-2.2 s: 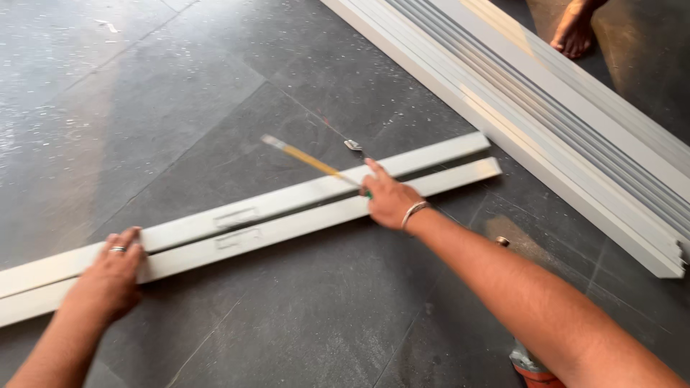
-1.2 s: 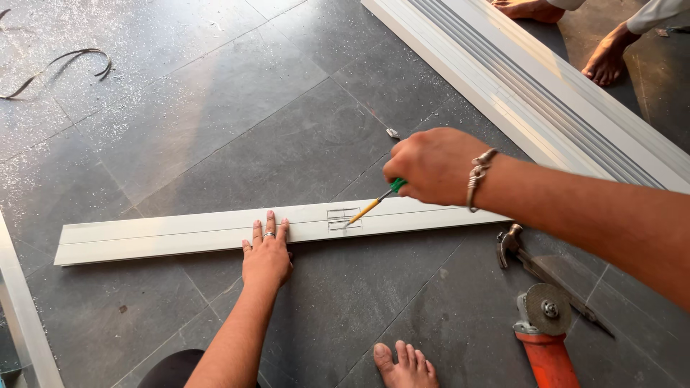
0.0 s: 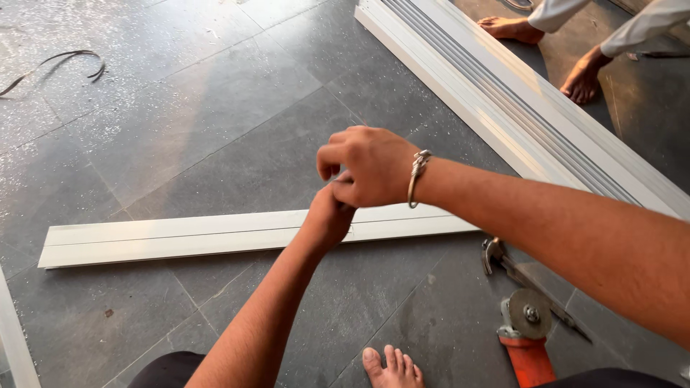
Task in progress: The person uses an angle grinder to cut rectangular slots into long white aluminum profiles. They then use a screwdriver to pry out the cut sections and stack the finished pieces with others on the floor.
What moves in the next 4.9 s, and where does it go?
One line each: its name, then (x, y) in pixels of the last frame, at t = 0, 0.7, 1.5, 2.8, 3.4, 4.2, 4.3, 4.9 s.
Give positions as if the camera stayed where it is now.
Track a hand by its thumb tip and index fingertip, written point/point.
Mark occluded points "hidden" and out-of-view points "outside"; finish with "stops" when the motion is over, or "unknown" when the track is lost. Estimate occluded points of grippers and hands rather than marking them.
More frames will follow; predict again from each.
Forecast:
green-handled yellow screwdriver: hidden (356, 176) (356, 169) (359, 172) (461, 172) (396, 204) (397, 204) (396, 231)
slotted white aluminum profile: (282, 238) (282, 238) (282, 238) (282, 238) (308, 236) (315, 253) stops
left hand: (364, 187)/(367, 182) (367, 182)/(365, 176) (365, 179)/(362, 169) (373, 178)/(365, 166) (305, 260)/(291, 222) (293, 261)/(301, 246) stops
right hand: (336, 188)/(334, 176) (304, 130)/(306, 121) (356, 75)/(343, 88) (323, 107)/(329, 109) (501, 215)/(500, 201) (415, 193)/(410, 198) (414, 194)/(410, 197) (412, 231)/(422, 235)

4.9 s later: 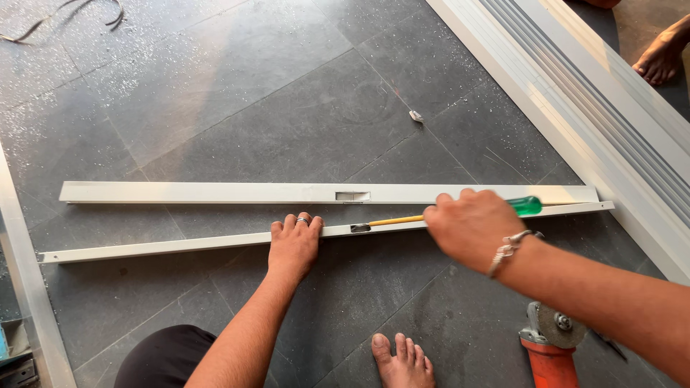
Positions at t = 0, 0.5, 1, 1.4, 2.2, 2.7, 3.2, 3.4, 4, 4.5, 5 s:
green-handled yellow screwdriver: (423, 218) (373, 169) (364, 164) (396, 129) (307, 215) (330, 205) (433, 144) (477, 145) (437, 216) (426, 192) (407, 237)
small aluminum cut-out strip: hidden hidden hidden (362, 219) hidden hidden (400, 158) (506, 44) (465, 63) stops
left hand: (309, 237)/(316, 223) (311, 237)/(316, 229) (313, 240)/(318, 228) (334, 229)/(323, 207) (337, 247)/(317, 209) (341, 248)/(319, 207) (342, 248)/(321, 206) (337, 236)/(317, 205) (308, 192)/(301, 193) (321, 202)/(306, 195) (321, 205)/(307, 196)
right hand: (440, 219)/(452, 224) (390, 153)/(393, 150) (375, 149)/(375, 144) (400, 149)/(422, 150) (325, 217)/(338, 221) (346, 216)/(356, 219) (411, 155)/(407, 168) (456, 144)/(451, 168) (450, 221)/(442, 209) (441, 193)/(434, 193) (421, 248)/(422, 243)

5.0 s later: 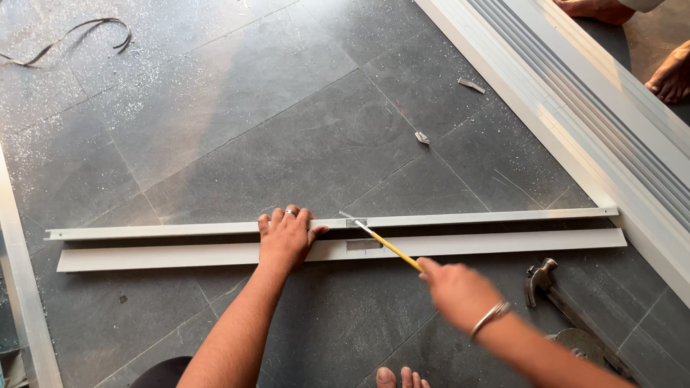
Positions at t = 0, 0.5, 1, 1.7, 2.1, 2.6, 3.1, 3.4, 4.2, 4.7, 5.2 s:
green-handled yellow screwdriver: (413, 263) (365, 192) (410, 199) (397, 152) (476, 227) (511, 206) (442, 197) (453, 194) (434, 197) (439, 221) (487, 277)
slotted white aluminum profile: (336, 224) (337, 225) (337, 228) (336, 227) (335, 227) (258, 254) outside outside outside outside hidden
slotted white aluminum profile: (342, 250) (342, 250) (342, 250) (342, 250) (338, 248) (264, 287) (8, 321) outside outside outside hidden
small aluminum cut-out strip: hidden (354, 228) (392, 230) (367, 162) (417, 110) stops
left hand: (325, 228)/(311, 218) (325, 238)/(324, 212) (324, 239)/(327, 215) (335, 248)/(324, 210) (327, 268)/(321, 214) (243, 299)/(228, 245) (23, 349)/outside (5, 287)/outside outside outside (305, 255)/(279, 230)
right hand: (428, 275)/(429, 269) (352, 222)/(374, 218) (394, 224)/(399, 230) (378, 181)/(387, 175) (466, 238)/(462, 240) (490, 227)/(488, 219) (430, 221)/(429, 214) (438, 217)/(440, 210) (423, 218)/(424, 212) (436, 237)/(440, 238) (486, 218)/(493, 216)

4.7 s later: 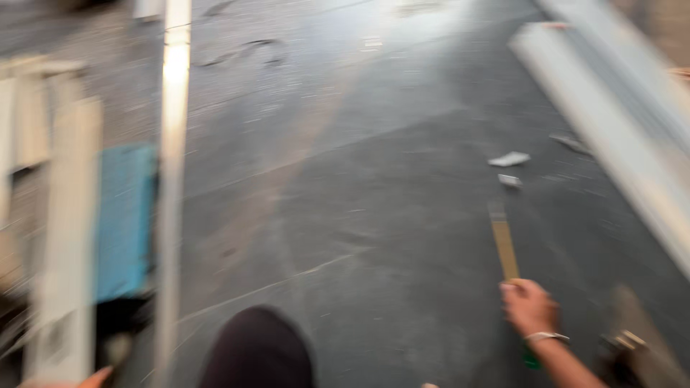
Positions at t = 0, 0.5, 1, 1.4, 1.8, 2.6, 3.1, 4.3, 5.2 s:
green-handled yellow screwdriver: (510, 272) (556, 349) stops
long white aluminum profile: hidden (648, 229) (648, 229) (644, 217) (633, 228) (568, 217) (426, 252) (462, 150) (398, 220)
long white aluminum profile: hidden (659, 225) (659, 225) (655, 213) (643, 227) (580, 212) (431, 240) outside (441, 205)
left hand: (121, 339)/(50, 355) (376, 265)/(359, 237) (519, 313)/(492, 279) (500, 290)/(485, 271) (486, 285)/(468, 269) (469, 272)/(460, 244) (364, 250)/(376, 227) (466, 178)/(461, 154) (441, 238)/(431, 225)
right hand: (505, 285)/(508, 288) (567, 278)/(574, 279) outside outside (677, 300)/outside (661, 300)/outside (530, 279)/(540, 258) unknown

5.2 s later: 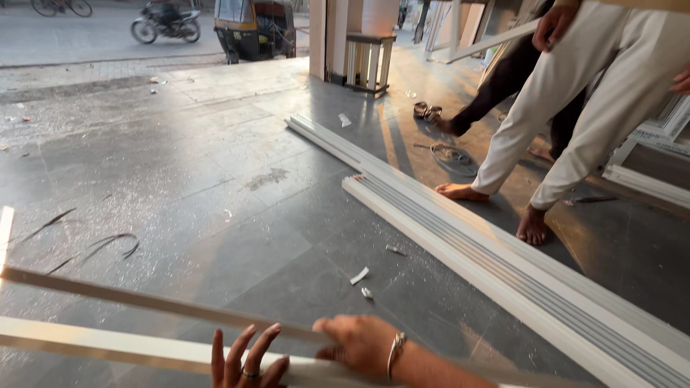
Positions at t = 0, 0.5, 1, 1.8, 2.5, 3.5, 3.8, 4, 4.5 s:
long white aluminum profile: (270, 364) (306, 364) (314, 365) outside outside outside outside outside outside
long white aluminum profile: (302, 334) (322, 364) (319, 358) (307, 385) outside outside outside outside (287, 386)
left hand: (292, 364)/(280, 356) (294, 357)/(290, 345) (270, 360)/(273, 324) outside outside outside outside outside/(277, 370) outside
right hand: (315, 358)/(317, 334) (341, 376)/(337, 359) outside/(395, 382) outside/(310, 386) outside outside outside outside outside

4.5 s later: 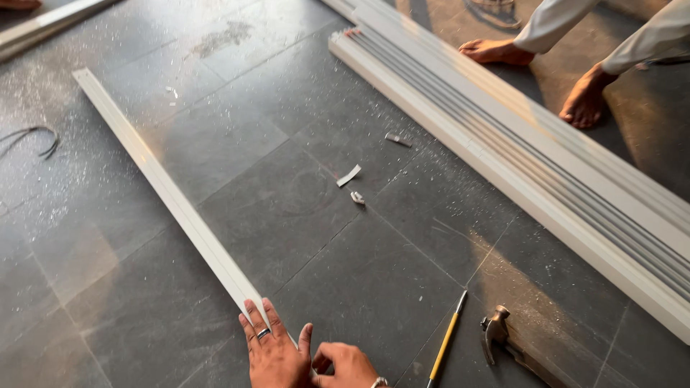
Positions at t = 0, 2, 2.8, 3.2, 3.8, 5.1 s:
long white aluminum profile: (254, 319) (262, 339) stops
long white aluminum profile: (264, 310) (274, 333) stops
pair of white aluminum profiles: (496, 172) (496, 198) (507, 203) (493, 208) (367, 324) (173, 346)
left hand: (306, 323)/(260, 299) (313, 317)/(270, 291) (323, 343)/(298, 300) (350, 337)/(329, 301) (382, 328)/(369, 313) outside
right hand: (314, 380)/(322, 366) (525, 243)/(548, 229) (530, 244)/(562, 222) (522, 256)/(547, 246) (355, 258)/(371, 259) (367, 264)/(361, 245)

